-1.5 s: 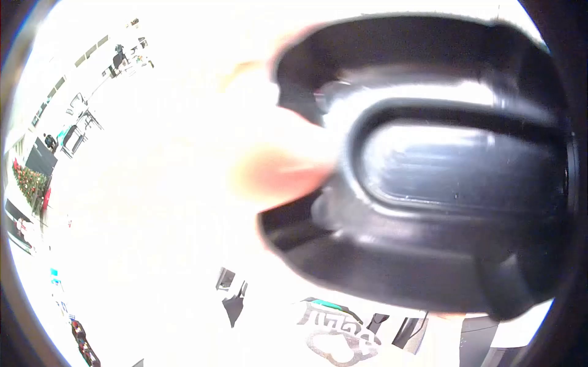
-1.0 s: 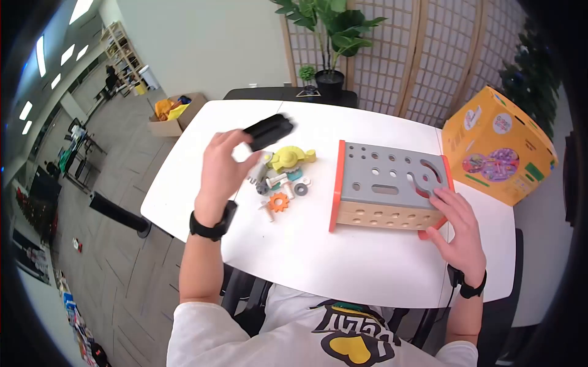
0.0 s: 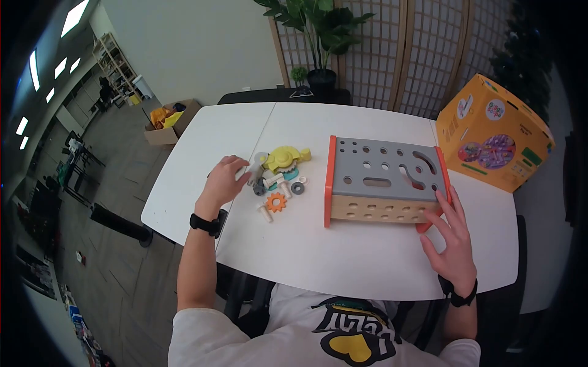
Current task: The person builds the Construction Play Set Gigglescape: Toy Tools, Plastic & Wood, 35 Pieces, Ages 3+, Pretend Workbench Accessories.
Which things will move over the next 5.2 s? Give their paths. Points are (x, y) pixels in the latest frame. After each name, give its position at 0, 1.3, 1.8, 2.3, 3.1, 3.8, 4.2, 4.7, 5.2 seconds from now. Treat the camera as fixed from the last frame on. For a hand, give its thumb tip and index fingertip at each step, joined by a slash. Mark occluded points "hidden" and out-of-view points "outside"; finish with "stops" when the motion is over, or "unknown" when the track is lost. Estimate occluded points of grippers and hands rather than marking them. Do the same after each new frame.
toy workbench with grey top and orange ends: (384, 182) (275, 276) (281, 281) (292, 276) hidden hidden (331, 250) (336, 248) (346, 238)
white toy bolt: (273, 180) (320, 246) (347, 256) (358, 246) (368, 235) (384, 228) (385, 226) (386, 224) (395, 213)
left hand: (249, 176)/(247, 166) (279, 270)/(295, 256) (335, 288)/(347, 274) (348, 266)/(362, 260) (360, 246)/(365, 239) (378, 241)/(388, 234) (384, 236)/(387, 228) (394, 232)/(403, 225) (395, 221)/(402, 217)
right hand: (427, 238)/(428, 217) (339, 324)/(357, 291) (340, 324)/(359, 291) (347, 318)/(366, 285) unknown

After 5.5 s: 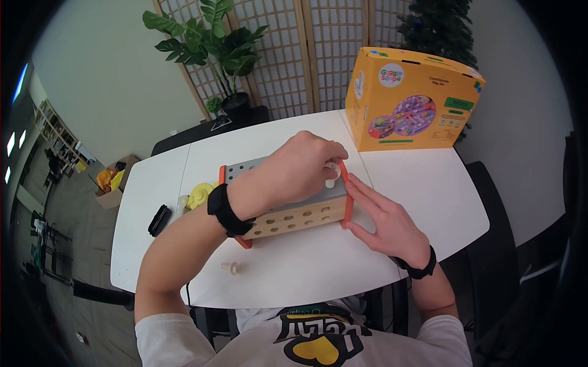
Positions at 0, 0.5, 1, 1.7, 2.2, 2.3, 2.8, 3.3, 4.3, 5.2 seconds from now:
toy workbench with grey top and orange ends: (291, 205) (291, 204) (296, 197) (300, 189) (304, 184) (305, 183) (307, 178) (309, 175) (312, 168) (314, 163)
white toy bolt: (332, 174) (332, 177) (336, 170) (341, 159) (344, 159) (345, 159) (346, 154) (348, 153) (351, 143) (352, 138)
left hand: (332, 174)/(339, 164) (327, 174)/(337, 168) (335, 167)/(342, 160) (340, 158)/(344, 150) (342, 154)/(344, 150) (336, 154)/(339, 150) (342, 153)/(343, 147) (345, 151)/(344, 147) (354, 144)/(353, 139) (353, 140)/(351, 136)
right hand: (352, 225)/(350, 186) (352, 222)/(351, 183) (356, 216)/(354, 176) (359, 207)/(356, 168) (361, 200)/(358, 163) (361, 199)/(359, 163) (363, 192)/(361, 158) unknown

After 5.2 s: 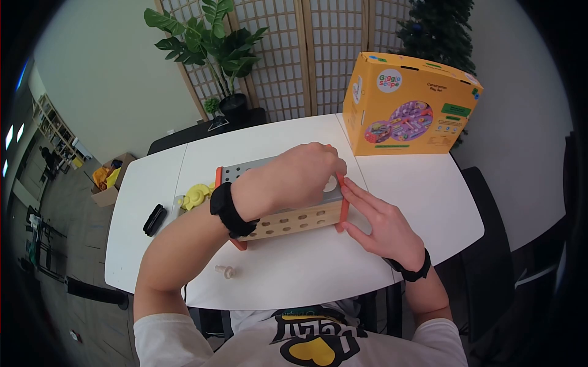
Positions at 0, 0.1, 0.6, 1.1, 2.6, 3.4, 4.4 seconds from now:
toy workbench with grey top and orange ends: (284, 212) (284, 211) (288, 205) (291, 198) (297, 186) (299, 174) (294, 164)
white toy bolt: (331, 183) hidden hidden hidden (339, 166) hidden (326, 180)
left hand: (331, 186)/(329, 179) (325, 184)/(325, 177) (323, 179)/(324, 173) (328, 177)/(331, 171) (334, 168)/(333, 164) (331, 166)/(334, 159) (219, 149)/(218, 149)

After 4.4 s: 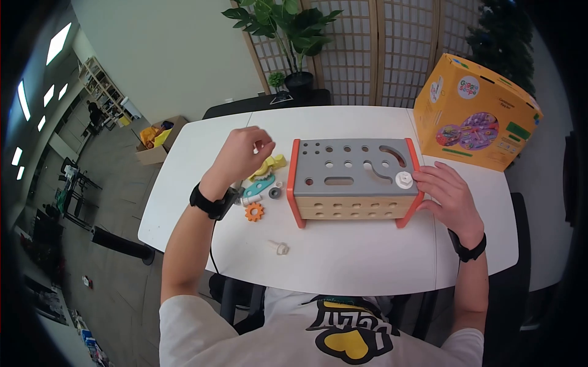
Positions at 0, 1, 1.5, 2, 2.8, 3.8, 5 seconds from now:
toy workbench with grey top and orange ends: (354, 181) (344, 189) (343, 191) (344, 192) (366, 197) (370, 202) (355, 215)
grey toy bolt: (238, 195) (252, 213) (346, 232) (352, 223) (388, 222) stops
left hand: (271, 148)/(269, 147) (251, 222)/(251, 211) (337, 249)/(340, 239) (342, 233)/(327, 228) (303, 224)/(328, 228) (314, 234)/(327, 201) (269, 222)/(266, 216)
right hand: (420, 209)/(422, 189) (390, 239)/(398, 209) (390, 242)/(401, 210) (391, 240)/(400, 210) (409, 233)/(407, 228) (434, 168)/(432, 165) (335, 148)/(338, 145)

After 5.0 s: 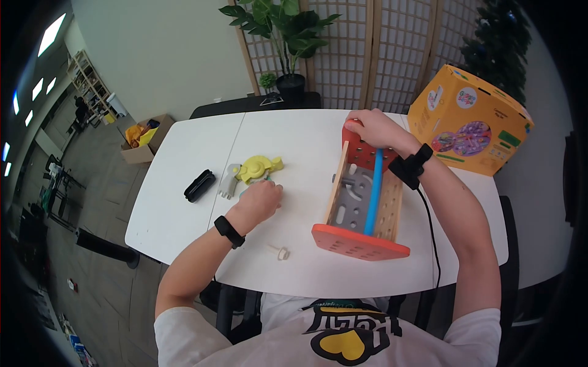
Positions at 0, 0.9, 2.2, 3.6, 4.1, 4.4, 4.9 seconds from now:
toy workbench with grey top and orange ends: (364, 195) (362, 210) stops
grey toy bolt: (342, 180) hidden (338, 193) stops
grey toy nut: hidden (339, 167) (353, 196) (349, 196) stops
left hand: (275, 205)/(273, 198) (346, 179)/(341, 163) (335, 192)/(324, 188) stops
right hand: (349, 127)/(350, 126) (348, 186)/(347, 168) (354, 199)/(358, 193) (347, 192)/(354, 204) (345, 195)/(352, 209) stops

